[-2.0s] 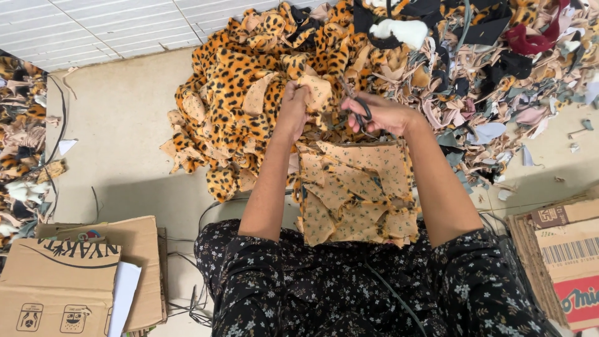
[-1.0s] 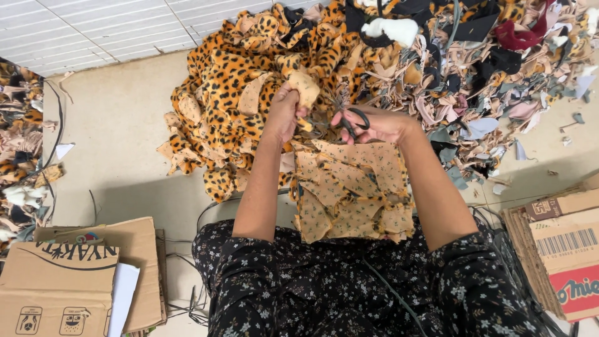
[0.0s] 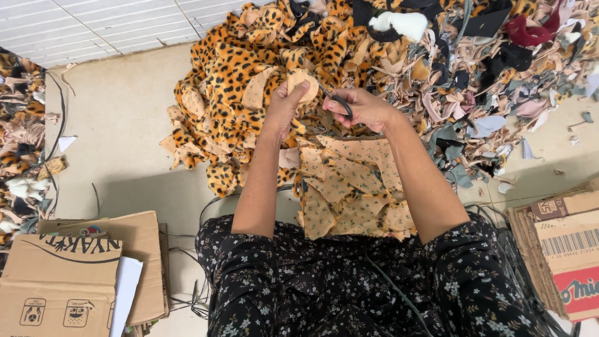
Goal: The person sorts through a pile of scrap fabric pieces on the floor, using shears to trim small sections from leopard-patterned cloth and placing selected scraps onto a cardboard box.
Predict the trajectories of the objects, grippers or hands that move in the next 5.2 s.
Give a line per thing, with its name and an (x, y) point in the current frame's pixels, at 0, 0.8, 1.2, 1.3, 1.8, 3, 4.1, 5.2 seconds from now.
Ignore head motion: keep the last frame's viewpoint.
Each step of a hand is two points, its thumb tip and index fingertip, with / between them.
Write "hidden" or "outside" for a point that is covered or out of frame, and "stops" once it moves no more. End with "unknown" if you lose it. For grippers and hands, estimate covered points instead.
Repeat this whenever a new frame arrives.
black-handled scissors: (334, 100) (342, 99) (351, 86) (353, 72) (357, 67) (363, 107) (373, 107) (407, 125)
small tan-backed fabric piece: (302, 84) (311, 85) (314, 69) (323, 64) (330, 83) (344, 92) (336, 83) (363, 86)
left hand: (299, 87)/(299, 84) (315, 86)/(315, 81) (312, 79)/(310, 73) (327, 84)/(320, 73) (326, 83)/(320, 77) (342, 101)/(351, 81) (337, 89)/(344, 68) (353, 89)/(356, 84)
right hand: (324, 105)/(325, 109) (331, 103)/(335, 111) (334, 92)/(339, 82) (335, 86)/(347, 67) (339, 80)/(352, 61) (357, 117)/(353, 117) (376, 118)/(356, 116) (404, 141)/(419, 122)

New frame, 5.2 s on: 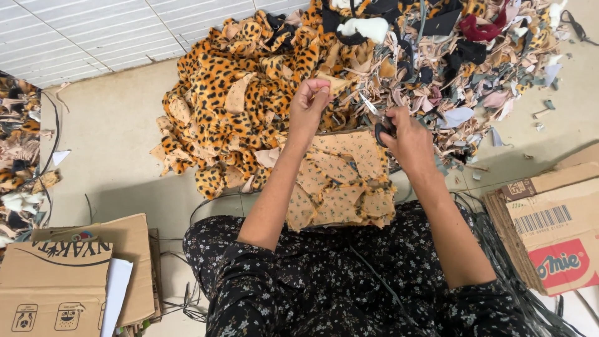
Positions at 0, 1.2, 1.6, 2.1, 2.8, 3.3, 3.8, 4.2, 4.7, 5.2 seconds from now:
black-handled scissors: (379, 120) hidden hidden (408, 185) stops
small tan-backed fabric piece: (334, 85) (356, 162) (347, 167) (342, 168) (343, 170) (343, 170) (343, 170) hidden hidden hidden
bunch of mixed fabric trimmings: hidden hidden hidden hidden hidden (369, 92) (380, 83) (392, 64) (391, 65) (404, 74)
left hand: (325, 88)/(327, 84) (344, 174)/(355, 157) (329, 178)/(331, 167) (335, 180)/(327, 162) (332, 175)/(325, 152) (360, 119)/(356, 105) (371, 111)/(369, 99) (388, 73)/(387, 66) (389, 71)/(369, 69) (402, 65)/(390, 71)
right hand: (380, 136)/(391, 117) (393, 155)/(389, 154) (353, 167)/(354, 156) (355, 152)/(358, 137) (329, 172)/(329, 148) (375, 119)/(374, 93) (386, 100)/(385, 98) (393, 89)/(390, 74) (394, 80)/(395, 64) (418, 84)/(417, 72)

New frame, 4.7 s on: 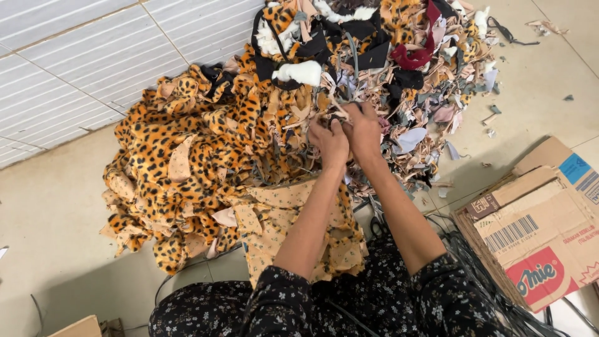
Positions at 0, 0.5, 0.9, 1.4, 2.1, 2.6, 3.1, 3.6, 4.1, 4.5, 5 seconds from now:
bunch of mixed fabric trimmings: (335, 112) (347, 126) (349, 136) (339, 116) (301, 220) (294, 237) (295, 233) (291, 229) (293, 237) (298, 237) (297, 231)
left hand: (334, 121)/(315, 118) (344, 117)/(336, 118) (341, 117)/(346, 120) (302, 120)/(338, 120) (277, 186)/(287, 168) (282, 234)/(275, 217) (273, 227)/(270, 216) (265, 226)/(260, 219) (263, 225)/(256, 218) (271, 236)/(261, 216) (271, 215)/(262, 207)
right hand: (343, 124)/(340, 109) (362, 138)/(359, 124) (341, 142)/(350, 132) (341, 119)/(346, 104) (317, 225)/(313, 204) (299, 239)/(297, 200) (328, 157)/(320, 154) (302, 209)/(300, 189) (304, 225)/(301, 206) (315, 220)/(318, 204) (299, 271)/(292, 263)

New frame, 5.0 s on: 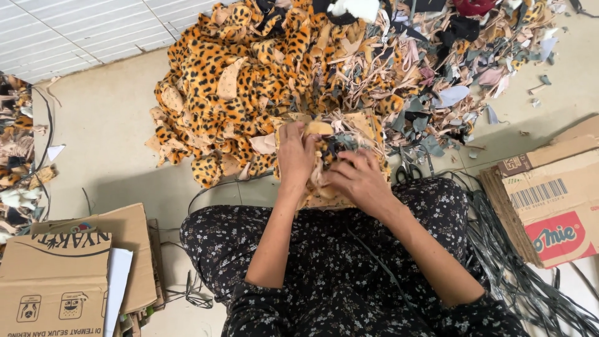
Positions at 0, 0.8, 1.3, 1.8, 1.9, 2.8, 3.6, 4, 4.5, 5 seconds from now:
bunch of mixed fabric trimmings: (335, 150) (342, 150) (339, 151) (342, 150) (345, 151) (343, 155) (344, 156) (345, 158) (343, 162) (334, 158)
left hand: (311, 136)/(303, 128) (341, 156)/(321, 125) (328, 151)/(307, 129) (347, 157)/(330, 123) (349, 160)/(334, 126) (349, 158)/(334, 133) (349, 162)/(337, 141) (343, 163)/(332, 147) (349, 169)/(338, 148) (347, 163)/(325, 130)
right hand: (330, 187)/(326, 178) (362, 145)/(364, 136) (338, 139)/(346, 125) (350, 107)/(354, 104) (334, 97)/(349, 107) (326, 120)/(323, 120) (354, 167)/(343, 165) (327, 111)/(337, 113) (336, 136)/(332, 134) (325, 160)/(325, 133)

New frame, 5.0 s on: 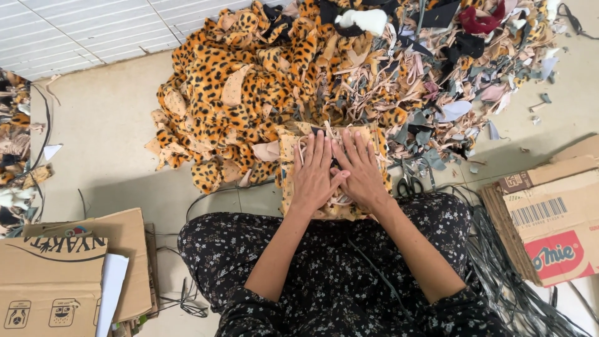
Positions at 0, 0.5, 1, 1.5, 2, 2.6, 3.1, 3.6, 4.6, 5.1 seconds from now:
bunch of mixed fabric trimmings: (337, 166) (338, 182) stops
orange leopard-print fabric piece: hidden hidden hidden hidden hidden hidden (263, 98) (271, 90) (350, 166) (346, 166)
left hand: (352, 173)/(330, 138) (347, 168)/(324, 139) (349, 166)/(327, 137) (260, 112)/(239, 101) (231, 107)/(212, 97) (245, 114)/(227, 101) (257, 108)/(244, 103) (261, 96)/(250, 82) (329, 166)/(326, 159) (316, 168)/(313, 165)
right hand: (329, 169)/(330, 141) (327, 167)/(326, 142) (328, 165)/(327, 140) (267, 122)/(261, 95) (228, 101)/(219, 71) (262, 82)/(264, 66) (266, 98)/(253, 95) (265, 100)/(264, 84) (375, 162)/(374, 140) (373, 163)/(372, 146)

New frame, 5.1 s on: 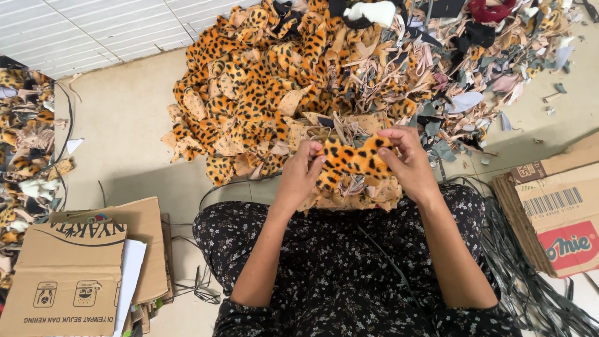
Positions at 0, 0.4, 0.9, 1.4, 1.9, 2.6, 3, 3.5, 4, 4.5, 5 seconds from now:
pale orange leopard-print fabric piece: hidden hidden hidden hidden (263, 110) (301, 103) (338, 132) (345, 132) (344, 125) (334, 136) (332, 137)
left hand: (323, 157)/(320, 155) (323, 158)/(319, 154) (341, 160)/(335, 134) (335, 154)/(328, 129) (266, 121)/(260, 116) (294, 89)/(301, 87) (335, 124)/(339, 125) (328, 139)/(321, 112) (325, 123)/(323, 115) (309, 137)/(299, 118) (307, 136)/(301, 121)
right hand: (379, 152)/(378, 135) (382, 150)/(385, 130) (342, 157)/(344, 133) (339, 152)/(341, 128) (278, 119)/(268, 111) (333, 143)/(315, 137) (342, 121)/(340, 113) (360, 110)/(362, 106) (358, 100)/(360, 97) (343, 112)/(351, 112) (346, 119)/(356, 114)

